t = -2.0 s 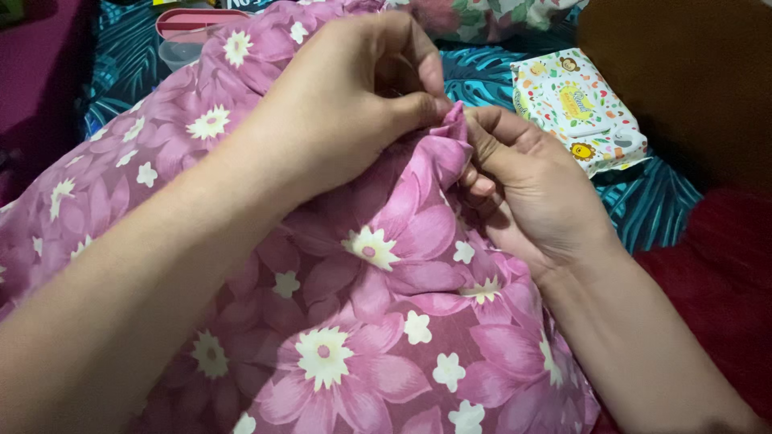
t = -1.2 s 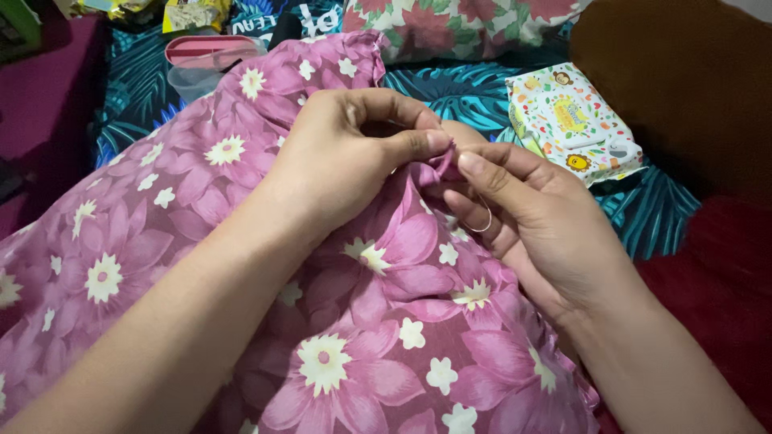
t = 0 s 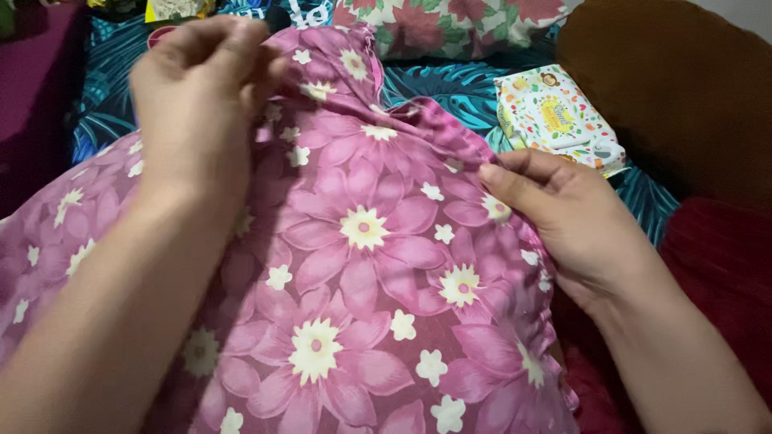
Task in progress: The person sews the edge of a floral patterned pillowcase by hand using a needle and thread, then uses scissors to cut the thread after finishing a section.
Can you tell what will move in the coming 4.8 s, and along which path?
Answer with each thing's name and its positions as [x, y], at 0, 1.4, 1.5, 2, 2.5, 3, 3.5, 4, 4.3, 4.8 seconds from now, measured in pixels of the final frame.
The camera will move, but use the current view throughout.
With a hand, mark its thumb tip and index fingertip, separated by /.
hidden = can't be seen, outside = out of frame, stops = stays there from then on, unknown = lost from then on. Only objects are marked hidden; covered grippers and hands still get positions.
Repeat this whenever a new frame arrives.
sewing needle with white thread: hidden [457, 121] [450, 120] [433, 126] [431, 131] [428, 120] [427, 122] [405, 85] [456, 109] [466, 109]
left hand: [251, 24]/[254, 26] [435, 97]/[443, 71] [409, 107]/[410, 100] [419, 96]/[412, 114] [412, 98]/[412, 113] [422, 107]/[421, 128] [424, 112]/[425, 116] [389, 36]/[391, 45] [420, 13]/[420, 25] [443, 101]/[448, 63]
right hand: [492, 174]/[482, 175] [483, 110]/[482, 121] [475, 115]/[464, 127] [463, 130]/[455, 140] [453, 134]/[452, 146] [454, 122]/[446, 128] [447, 124]/[431, 132] [450, 131]/[433, 139] [487, 99]/[469, 107] [492, 98]/[479, 109]

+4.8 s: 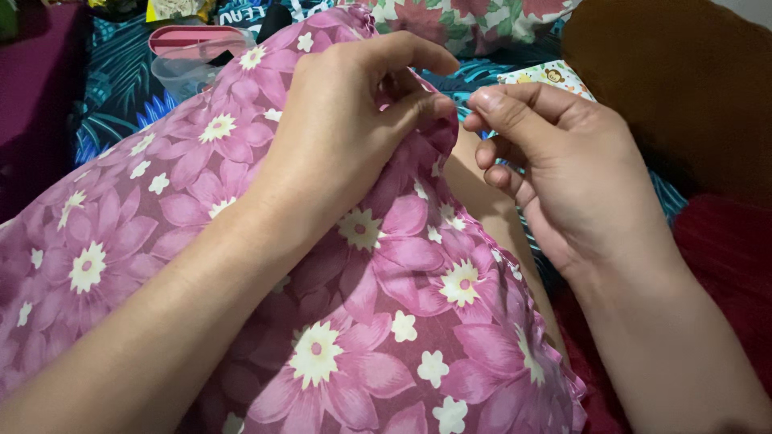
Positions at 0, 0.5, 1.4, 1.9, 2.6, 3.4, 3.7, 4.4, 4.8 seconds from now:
sewing needle with white thread: [466, 106] [446, 100] [448, 91] [469, 88] outside [463, 108] [436, 122] [430, 124] [428, 114]
left hand: [443, 99]/[447, 60] [445, 88]/[442, 81] [447, 95]/[438, 91] [445, 100]/[433, 84] [424, 121]/[427, 93] [428, 90]/[422, 82] [409, 92]/[412, 88] [413, 105]/[416, 98] [414, 102]/[417, 95]
right hand: [491, 95]/[479, 107] [463, 132]/[448, 119] [464, 93]/[457, 87] [499, 72]/[492, 78] [690, 1]/outside [485, 109]/[480, 107] [454, 123]/[453, 125] [444, 130]/[445, 132] [449, 116]/[442, 119]

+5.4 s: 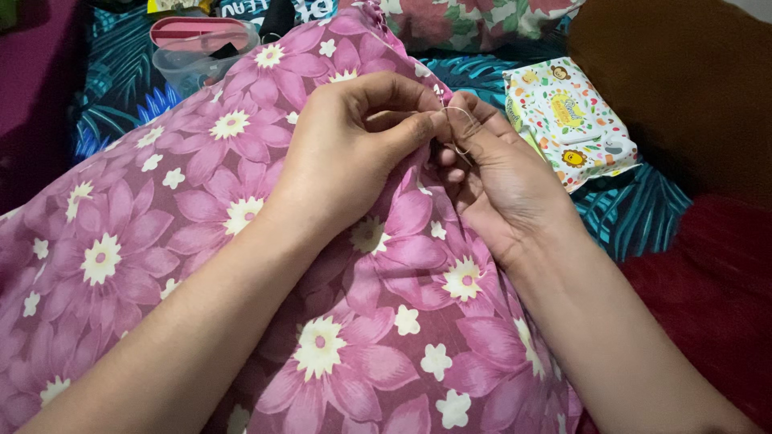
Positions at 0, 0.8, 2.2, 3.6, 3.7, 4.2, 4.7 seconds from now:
sewing needle with white thread: [449, 111] [449, 125] [490, 103] [471, 58] [471, 55] [483, 66] [479, 77]
left hand: [437, 117]/[436, 112] [431, 101]/[437, 108] [469, 103]/[471, 70] [458, 64]/[456, 58] [455, 65]/[453, 58] [477, 77]/[467, 70] [478, 81]/[469, 77]
right hand: [461, 107]/[458, 107] [456, 111]/[446, 135] [513, 99]/[523, 80] [503, 81]/[501, 68] [519, 68]/[504, 61] [501, 71]/[497, 67] [487, 67]/[505, 31]

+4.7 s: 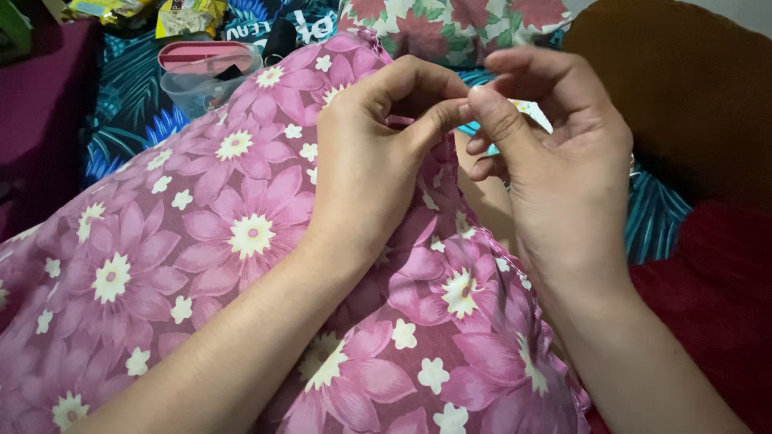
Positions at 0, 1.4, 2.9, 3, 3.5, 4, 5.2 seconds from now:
sewing needle with white thread: [469, 99] [531, 70] [447, 128] [446, 128] [436, 123] hidden hidden
left hand: [469, 102]/[461, 98] [426, 136]/[431, 118] [432, 126]/[427, 112] [433, 126]/[428, 109] [429, 134]/[428, 124] [420, 116]/[427, 121] [453, 137]/[452, 70]
right hand: [476, 90]/[492, 57] [556, 83]/[543, 58] [459, 127]/[457, 125] [459, 125]/[454, 123] [454, 123]/[456, 121] [442, 112]/[432, 133] [478, 107]/[497, 62]

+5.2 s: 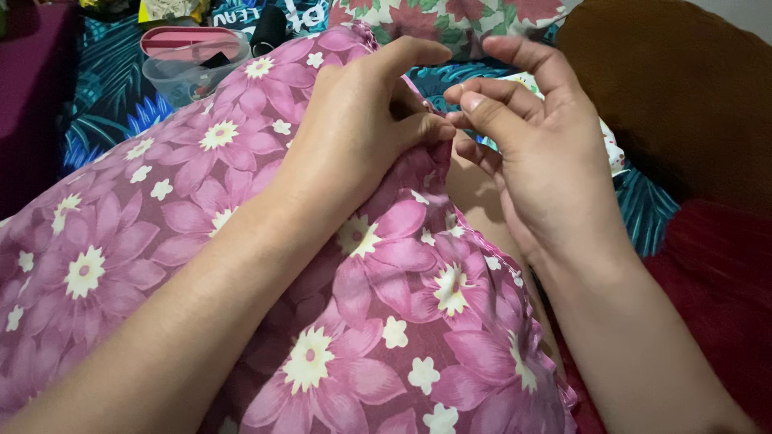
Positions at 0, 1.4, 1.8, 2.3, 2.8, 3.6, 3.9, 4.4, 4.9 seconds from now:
pink floral pillowcase: [299, 259] [297, 258] [297, 258] [298, 257] [290, 250] [276, 263] stops
sewing needle with white thread: hidden [459, 104] [478, 73] hidden hidden [375, 151] [357, 193] [313, 235] [314, 219]
left hand: [443, 127]/[442, 56] [450, 118]/[445, 62] [462, 100]/[462, 50] [474, 109]/[459, 75] [420, 123]/[417, 107] [395, 153]/[394, 140] [350, 187]/[357, 183] [273, 228]/[313, 222] [307, 220]/[295, 213]
right hand: [469, 95]/[489, 48] [469, 106]/[470, 97] [489, 78]/[484, 79] [516, 68]/[504, 75] [501, 129]/[493, 117] [468, 89]/[462, 83] [434, 131]/[428, 115] [442, 134]/[439, 129] [462, 121]/[472, 124]

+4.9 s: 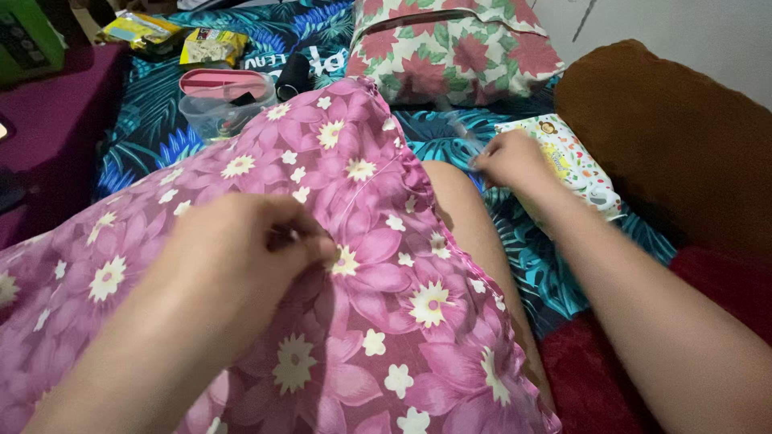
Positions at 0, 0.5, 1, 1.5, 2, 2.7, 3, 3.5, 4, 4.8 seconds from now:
sewing needle with white thread: [334, 245] [282, 211] [289, 238] [293, 252] hidden hidden hidden hidden hidden hidden
silver metal scissors: [466, 137] [415, 266] [335, 270] [336, 252] [411, 134] hidden hidden hidden hidden hidden
left hand: [328, 244]/[318, 239] [263, 218]/[263, 208] [277, 252]/[257, 246] [257, 272]/[271, 251] [212, 118]/[210, 115] [259, 134]/[251, 131] [262, 142]/[257, 140] [236, 148]/[226, 129] [356, 162]/[347, 155] [322, 194]/[313, 195]
right hand: [472, 162]/[482, 165] [527, 283]/[438, 350] [414, 264]/[380, 353] [394, 271]/[376, 327] [435, 141]/[389, 176] [378, 141]/[381, 131] [375, 148]/[384, 133] [418, 133]/[410, 125] [430, 163]/[414, 147] [359, 178]/[361, 168]

